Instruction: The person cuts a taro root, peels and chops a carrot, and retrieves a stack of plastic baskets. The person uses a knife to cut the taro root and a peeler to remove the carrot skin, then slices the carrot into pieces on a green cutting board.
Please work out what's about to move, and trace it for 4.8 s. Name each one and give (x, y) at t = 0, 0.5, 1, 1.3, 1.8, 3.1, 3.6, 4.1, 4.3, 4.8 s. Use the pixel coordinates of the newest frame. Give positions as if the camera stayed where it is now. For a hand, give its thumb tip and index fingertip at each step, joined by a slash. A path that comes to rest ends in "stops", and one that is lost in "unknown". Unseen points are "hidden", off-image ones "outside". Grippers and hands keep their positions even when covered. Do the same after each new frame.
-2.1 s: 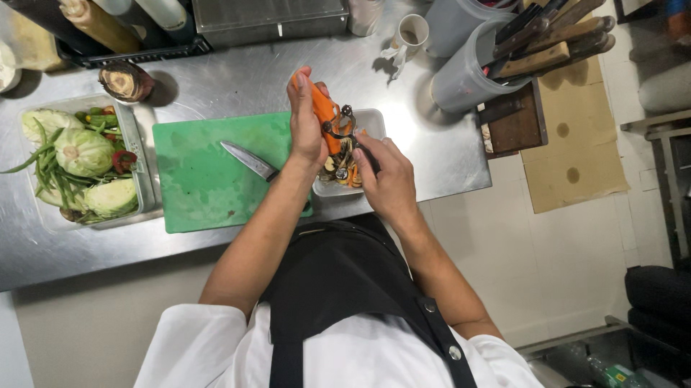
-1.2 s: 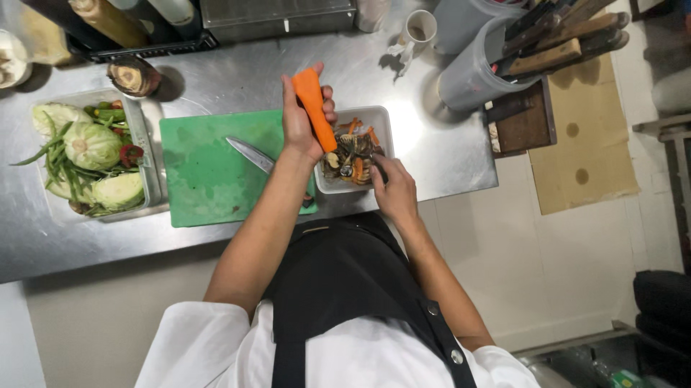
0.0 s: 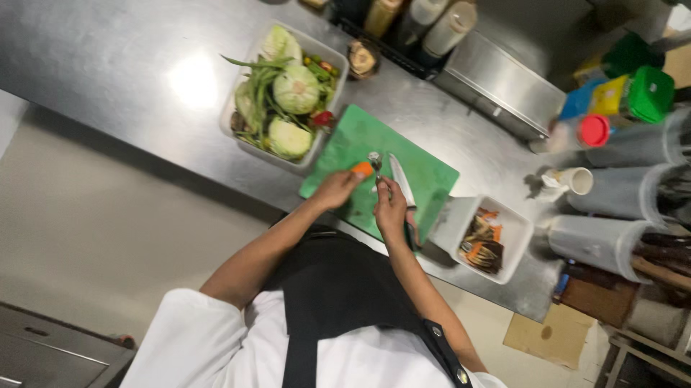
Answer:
peeled carrot (thick part): (360, 170) (358, 206) (358, 206) (358, 206) (365, 200) (378, 176) stops
vegetable peeler: (377, 170) (335, 101) (336, 52) (336, 51) (331, 59) stops
kitchen knife: (406, 194) (403, 196) (402, 194) (402, 195) (400, 191) (376, 181) (374, 182) (372, 181) (373, 182) (368, 175)
left hand: (361, 179)/(359, 177) (342, 88)/(341, 87) (336, 63)/(332, 53) (337, 60)/(334, 49) (355, 208)/(364, 194) (362, 180)/(367, 173) stops
right hand: (381, 183)/(376, 180) (395, 209)/(402, 201) (398, 221)/(415, 212) (400, 221)/(409, 214) (400, 221)/(407, 217) (371, 206)/(378, 201) (369, 206)/(375, 202) (368, 207)/(375, 203) (368, 208)/(374, 206) (363, 197)/(369, 197)

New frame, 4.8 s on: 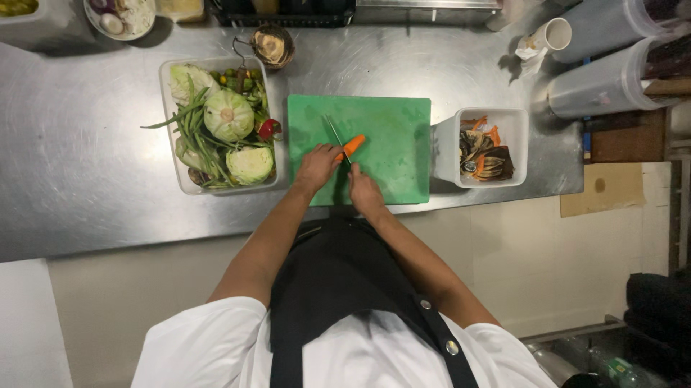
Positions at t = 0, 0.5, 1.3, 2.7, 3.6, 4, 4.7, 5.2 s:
peeled carrot (thick part): (352, 145) (352, 137) (351, 117) (343, 173) (366, 151) (383, 158) hidden hidden
kitchen knife: (343, 151) (362, 159) (387, 175) (397, 161) (397, 156) (413, 169) hidden hidden
left hand: (338, 163)/(342, 150) (330, 143)/(325, 128) (351, 129)/(341, 106) (345, 178)/(339, 164) (361, 158)/(357, 139) (425, 205)/(431, 197) (612, 326)/(622, 329) (686, 299)/(690, 301)
right hand: (350, 175)/(355, 171) (366, 184)/(371, 178) (392, 194)/(394, 189) (401, 182)/(405, 173) (395, 183)/(398, 169) (435, 220)/(439, 213) (583, 339)/(585, 331) (644, 312)/(643, 304)

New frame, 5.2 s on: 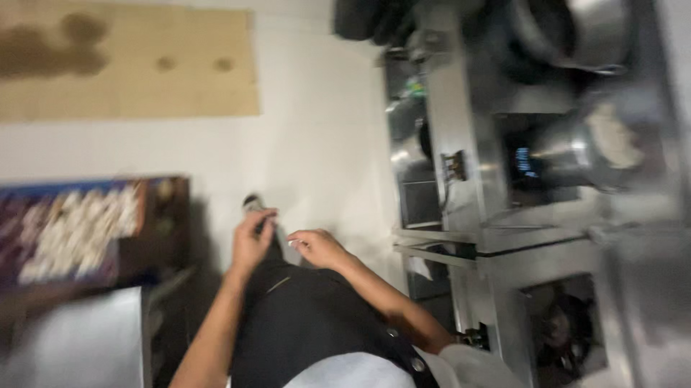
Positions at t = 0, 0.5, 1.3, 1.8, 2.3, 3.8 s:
left hand: (273, 218)/(275, 210) (310, 6)/outside outside unknown
right hand: (297, 244)/(290, 238) (325, 89)/(322, 85) outside outside outside outside

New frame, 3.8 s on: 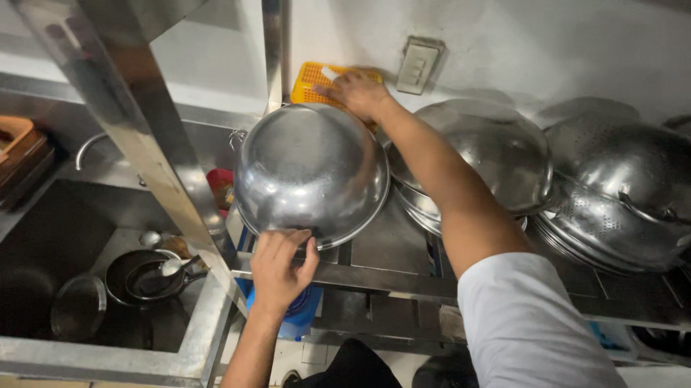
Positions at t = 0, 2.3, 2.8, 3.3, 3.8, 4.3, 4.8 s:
stack of colorful plastic baskets: (333, 88) (409, 84) (375, 366) outside hidden hidden hidden
large steel bowl: (312, 175) (311, 168) (305, 153) (305, 153) hidden hidden hidden
left hand: (311, 240)/(307, 234) (352, 157)/(347, 136) (298, 368)/(295, 323) outside unknown
right hand: (346, 120)/(318, 78) (493, 101)/(493, 66) (399, 341)/(386, 331) outside outside unknown

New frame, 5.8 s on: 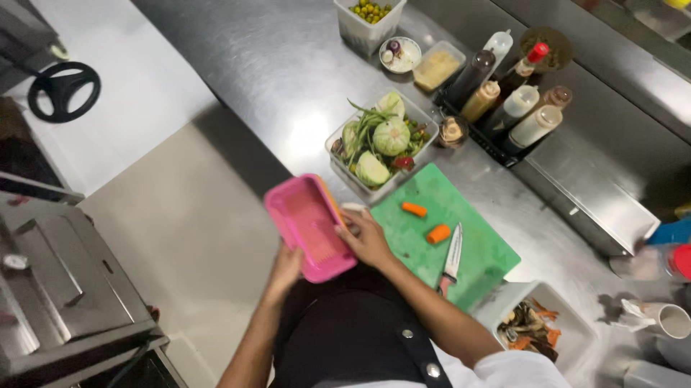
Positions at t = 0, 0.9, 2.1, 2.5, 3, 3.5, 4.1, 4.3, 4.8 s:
peeled carrot (thick part): (437, 234) (437, 234) (437, 234) (437, 234) (437, 234) (437, 234) (438, 232) (435, 242) (456, 205)
kitchen knife: (450, 264) (450, 264) (455, 256) (457, 251) (457, 252) (457, 251) (461, 263) (460, 271) (476, 228)
stack of colorful plastic baskets: (311, 226) (327, 91) (345, 89) (341, 85) (334, 90) stops
clear tub of vegetables: (381, 143) (381, 143) (381, 143) (381, 143) (382, 139) (385, 123) (397, 122) stops
left hand: (301, 240)/(296, 221) (310, 92)/(304, 80) (422, 212)/(430, 202) (335, 126)/(333, 113) (348, 170)/(335, 170) (352, 161)/(348, 162) (440, 240)/(439, 225) (432, 250)/(436, 232) (463, 199)/(472, 197)
right hand: (340, 228)/(342, 212) (376, 204)/(381, 197) (444, 277)/(455, 269) (445, 273)/(457, 266) (445, 273)/(457, 266) (446, 273)/(460, 264) (452, 280)/(461, 275) (457, 279)/(457, 280) (469, 237)/(467, 246)

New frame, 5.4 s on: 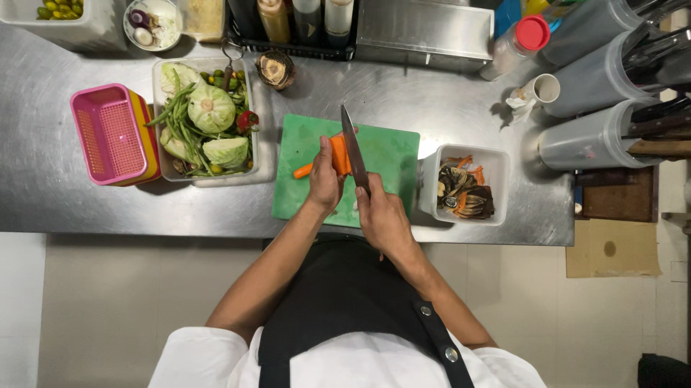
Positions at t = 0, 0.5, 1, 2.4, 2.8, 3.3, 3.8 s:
peeled carrot (thick part): (340, 154) (336, 154) (339, 152) (322, 127) (317, 123) (314, 111) (328, 166)
kitchen knife: (356, 160) (351, 160) (353, 156) (346, 173) (341, 178) (352, 179) (380, 182)
left hand: (320, 139)/(353, 129) (318, 138)/(352, 129) (324, 138)/(355, 132) (305, 116)/(338, 110) (298, 112)/(333, 106) (290, 98)/(329, 87) (338, 168)/(338, 158)
right hand: (357, 190)/(361, 178) (355, 191)/(358, 179) (358, 189)/(361, 179) (356, 208)/(363, 200) (354, 214)/(360, 209) (363, 212)/(368, 207) (383, 206)/(388, 203)

